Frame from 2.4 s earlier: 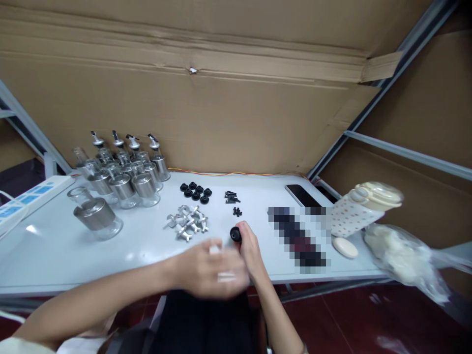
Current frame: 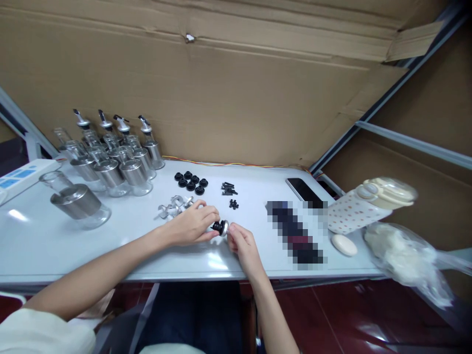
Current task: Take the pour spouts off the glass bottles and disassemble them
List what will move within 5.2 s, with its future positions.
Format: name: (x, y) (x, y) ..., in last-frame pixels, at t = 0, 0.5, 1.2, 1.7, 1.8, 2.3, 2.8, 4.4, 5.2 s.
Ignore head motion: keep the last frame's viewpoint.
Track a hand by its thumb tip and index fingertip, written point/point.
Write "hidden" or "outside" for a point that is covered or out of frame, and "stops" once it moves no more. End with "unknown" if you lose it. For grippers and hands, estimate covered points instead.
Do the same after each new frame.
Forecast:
silver metal pour spout: (226, 229) (225, 227) (226, 228) (228, 221) (223, 223) (207, 227) (197, 225) stops
black spout stopper: (219, 227) (217, 225) (188, 190) (172, 185) stops
open glass bottle with steel sleeve: (78, 202) (78, 202) (78, 202) (78, 202) (78, 202) (78, 202) (78, 202) (62, 172) (56, 170)
left hand: (218, 230)/(218, 223) (213, 222)/(207, 224) (191, 186)/(181, 197) (171, 186)/(170, 185) (172, 186)/(172, 183) (176, 201)/(179, 185) (172, 238)/(194, 194) (94, 182)/(38, 172) (122, 183)/(95, 160)
right hand: (228, 224)/(232, 242) (223, 228)/(218, 232) (233, 230)/(227, 228) (226, 225)/(225, 217) (222, 225)/(221, 218) (215, 234)/(216, 217) (196, 238)/(198, 217) (206, 236)/(204, 217) (207, 238)/(200, 222)

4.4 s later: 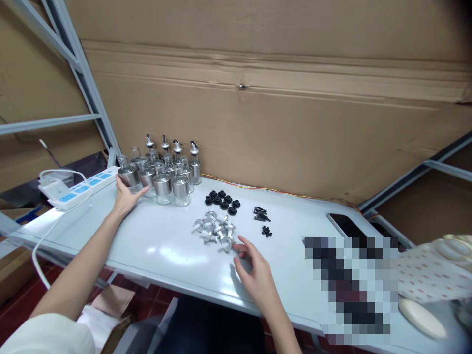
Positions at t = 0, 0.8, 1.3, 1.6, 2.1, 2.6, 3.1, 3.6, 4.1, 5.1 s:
steel-sleeved glass bottle with spout: (195, 169) (195, 169) (195, 169) (195, 169) (195, 168) (200, 149) (176, 192) (176, 194) (179, 187) (179, 188)
steel-sleeved glass bottle with spout: (179, 166) (179, 166) (179, 166) (179, 166) (179, 166) (175, 156) (127, 153) (143, 184) (160, 183) (160, 182)
left hand: (148, 188)/(115, 175) (170, 193)/(155, 172) (179, 200)/(177, 185) (188, 211)/(190, 212) (166, 156)/(165, 145) (174, 129)/(174, 132) (84, 109)/(94, 115) (132, 149)/(137, 150) (158, 154)/(161, 156) (154, 150)/(152, 138)
right hand: (238, 258)/(237, 238) (239, 260)/(234, 243) (240, 246)/(239, 233) (218, 189)/(217, 179) (192, 156)/(196, 149) (197, 138)/(203, 122) (175, 177)/(179, 169) (175, 179)/(179, 171) (177, 174)/(182, 165) (177, 176)/(180, 166)

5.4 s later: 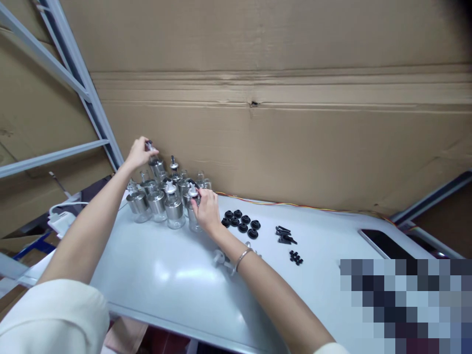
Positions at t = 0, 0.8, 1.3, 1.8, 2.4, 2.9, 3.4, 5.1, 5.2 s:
steel-sleeved glass bottle with spout: (157, 167) (146, 190) (138, 206) (130, 191) (130, 191) (130, 191) hidden (133, 198) (133, 198)
steel-sleeved glass bottle with spout: (176, 174) (176, 174) (176, 174) (175, 175) (171, 175) (147, 142) (140, 204) stops

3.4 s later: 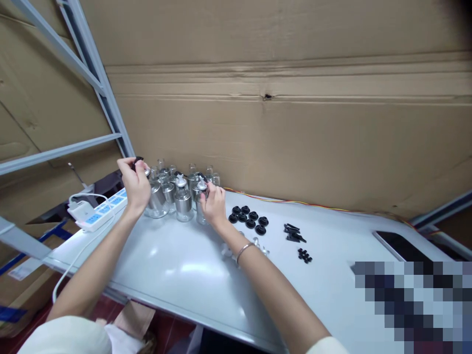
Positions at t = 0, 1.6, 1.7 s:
left hand: (139, 160)/(136, 161) (138, 179)/(153, 184) (141, 179)/(153, 184)

